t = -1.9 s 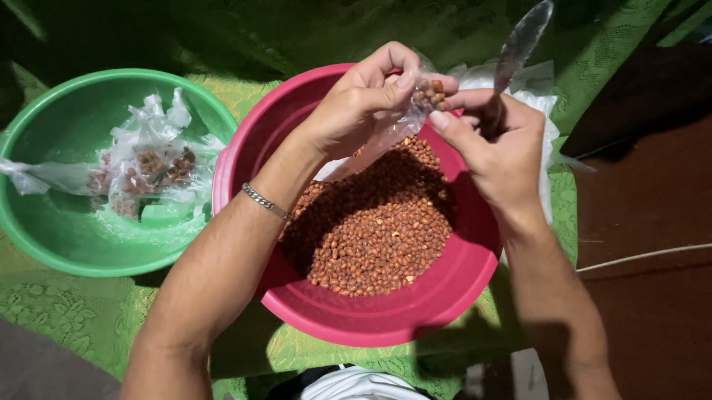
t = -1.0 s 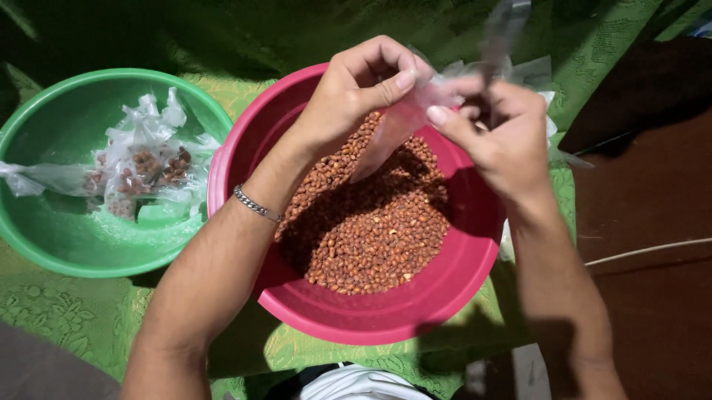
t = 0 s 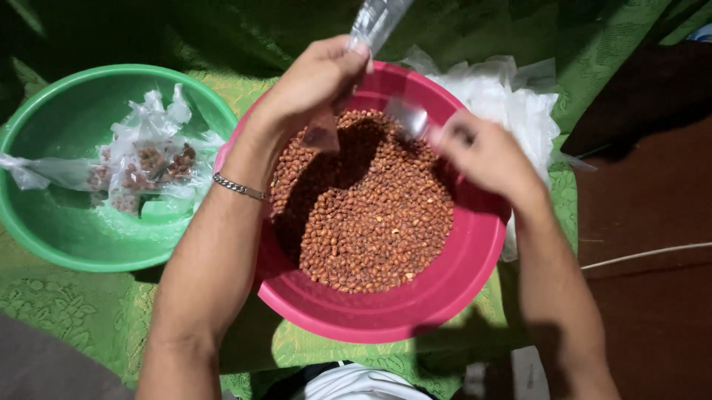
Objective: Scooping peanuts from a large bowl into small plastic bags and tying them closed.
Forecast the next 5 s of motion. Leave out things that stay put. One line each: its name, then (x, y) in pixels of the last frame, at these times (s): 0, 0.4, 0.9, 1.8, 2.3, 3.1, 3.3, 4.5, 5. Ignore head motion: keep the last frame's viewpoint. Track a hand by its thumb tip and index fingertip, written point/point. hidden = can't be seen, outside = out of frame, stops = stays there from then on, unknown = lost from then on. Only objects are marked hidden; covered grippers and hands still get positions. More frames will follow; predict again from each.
metal spoon: (423, 127) (387, 208) stops
small clear plastic bag: (352, 64) (394, 77) (377, 122) (419, 141) (387, 157) (381, 130) (371, 109) (388, 101) (389, 105)
left hand: (368, 48)/(365, 70) (398, 88)/(386, 110) (380, 136)/(368, 133) (428, 124)/(437, 118) (377, 151)/(367, 139) (372, 129)/(366, 128) (363, 104)/(361, 104) (387, 96)/(386, 100) (400, 99)/(401, 99)
right hand: (429, 133)/(436, 143) (406, 200)/(418, 207) (376, 140)/(363, 93) (416, 124)/(405, 104) (382, 132)/(379, 120) (378, 115)/(376, 105) (382, 117)/(379, 105) (385, 113)/(388, 78) (391, 111)/(395, 98)

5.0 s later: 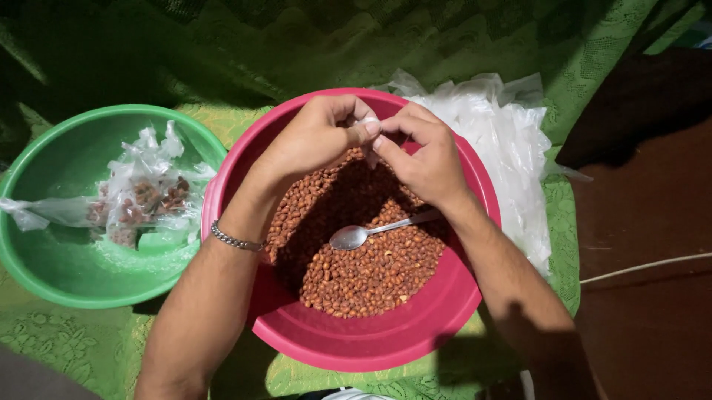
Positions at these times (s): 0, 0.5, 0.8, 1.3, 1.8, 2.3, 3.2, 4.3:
small clear plastic bag: (370, 136) (383, 140) (388, 149) (381, 138) (376, 132) (348, 121) hidden (132, 176)
left hand: (380, 130)/(382, 129) (384, 130)/(391, 127) (380, 139)/(395, 119) (365, 113)/(372, 110) (347, 97)/(355, 96) (360, 115)/(358, 110) (218, 120)/(181, 81) (401, 142)/(403, 124)
right hand: (373, 141)/(375, 128) (389, 129)/(390, 131) (385, 132)/(389, 135) (388, 145)/(388, 146) (378, 141)/(387, 152) (371, 143)/(370, 137) (368, 194)/(366, 195) (551, 105)/(553, 100)

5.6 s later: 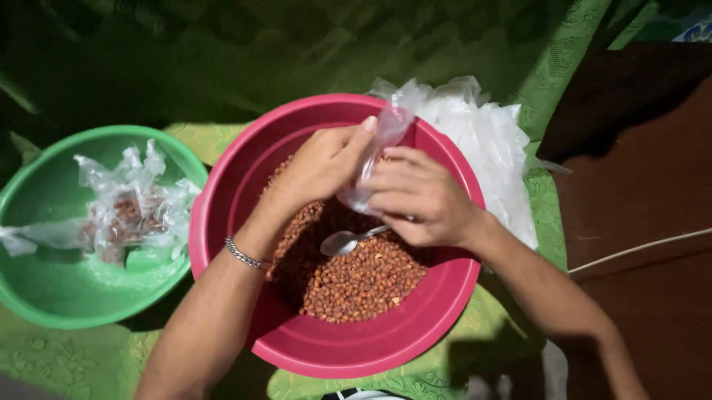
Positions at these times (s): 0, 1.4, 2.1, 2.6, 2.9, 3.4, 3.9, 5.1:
metal spoon: (363, 236) (360, 235) (361, 234) (361, 236) (359, 236) (361, 199) (360, 209) (425, 204)
small clear plastic bag: (376, 158) (342, 177) (342, 177) (371, 143) (346, 75) (328, 125) (336, 132) (366, 147)
left hand: (372, 124)/(375, 156) (192, 186)/(188, 200) (262, 159)/(264, 146) (372, 151)/(368, 145) (344, 92)/(346, 92) (330, 99)/(338, 94) (348, 118)/(342, 116) (365, 152)/(360, 148)
right hand: (371, 211)/(368, 207) (369, 241)/(372, 231) (373, 237)/(378, 230) (383, 248)/(386, 239) (380, 235)/(377, 223) (388, 199)/(389, 208) (383, 213)/(375, 211) (457, 212)/(448, 208)

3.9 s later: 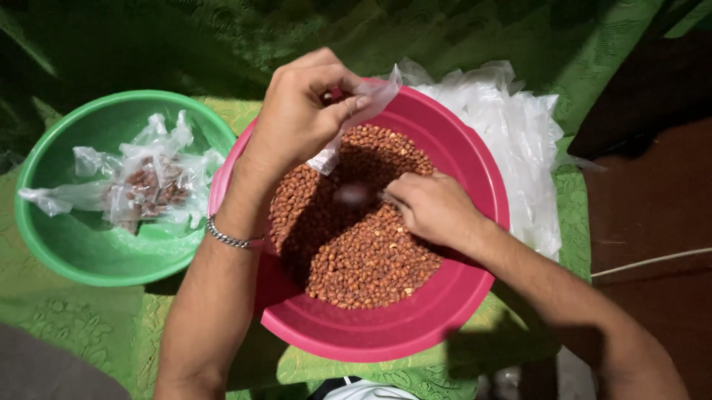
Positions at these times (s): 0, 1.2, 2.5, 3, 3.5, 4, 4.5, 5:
metal spoon: (376, 197) (448, 195) (486, 198) (467, 206) (463, 206) (440, 199) (423, 186) (470, 168)
small clear plastic bag: (358, 113) (388, 131) (375, 197) (388, 203) (386, 204) (377, 204) (377, 192) (366, 140)
left hand: (372, 99)/(367, 96) (388, 137)/(383, 132) (382, 180)/(372, 191) (389, 194)/(375, 201) (390, 196)/(383, 203) (386, 178)/(393, 187) (390, 167)/(396, 171) (374, 122)/(374, 121)
right hand: (400, 202)/(392, 200) (483, 206)/(472, 200) (519, 210)/(510, 203) (501, 216)/(491, 208) (494, 213)/(485, 206) (465, 202)/(460, 193) (452, 196)/(458, 201) (487, 172)/(506, 166)

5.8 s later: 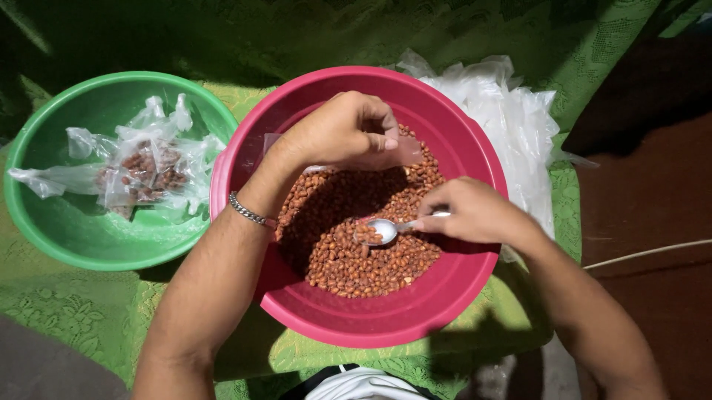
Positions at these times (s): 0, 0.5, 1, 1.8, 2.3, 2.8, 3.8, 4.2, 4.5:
metal spoon: (398, 228) (475, 170) (452, 186) (454, 133) (403, 220) (392, 218) stops
small clear plastic bag: (376, 158) (379, 170) (379, 175) (383, 145) (377, 101) (382, 102) (429, 91) (406, 110) (390, 137)
left hand: (394, 147)/(391, 140) (387, 157)/(390, 164) (393, 161)/(393, 166) (393, 128)/(394, 128) (380, 61)/(374, 59) (376, 68)/(371, 66) (399, 89)/(399, 133) (386, 120)/(368, 135) (382, 127)/(382, 142)
right hand: (423, 229)/(420, 230) (505, 176)/(508, 179) (477, 191)/(479, 192) (485, 146)/(493, 161) (417, 225)/(427, 227) (395, 184)/(418, 195) (476, 67)/(471, 68) (420, 109)/(445, 48) (390, 158)/(382, 145)

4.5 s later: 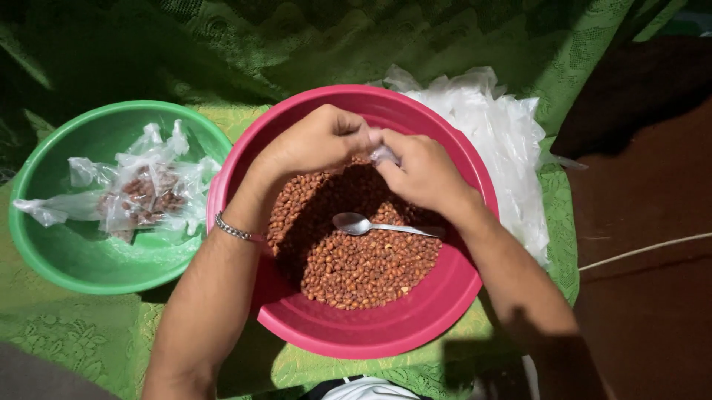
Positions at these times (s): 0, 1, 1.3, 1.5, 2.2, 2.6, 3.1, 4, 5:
small clear plastic bag: (380, 149) (406, 160) (390, 200) (395, 168) (353, 144) (362, 131) (382, 144) (393, 155) (374, 134)
left hand: (372, 140)/(373, 154) (402, 163)/(414, 149) (392, 176)/(389, 171) (378, 161)/(367, 169) (373, 130)/(372, 131) (376, 132)/(377, 127) (386, 135)/(393, 131) (382, 129)/(383, 117) (391, 122)/(384, 116)
right hand: (382, 169)/(373, 156) (399, 150)/(395, 139) (398, 147)/(386, 137) (386, 155)/(373, 140) (363, 157)/(354, 144) (365, 146)/(364, 142) (384, 134)/(392, 135) (392, 141)/(395, 143) (386, 142)/(379, 140)

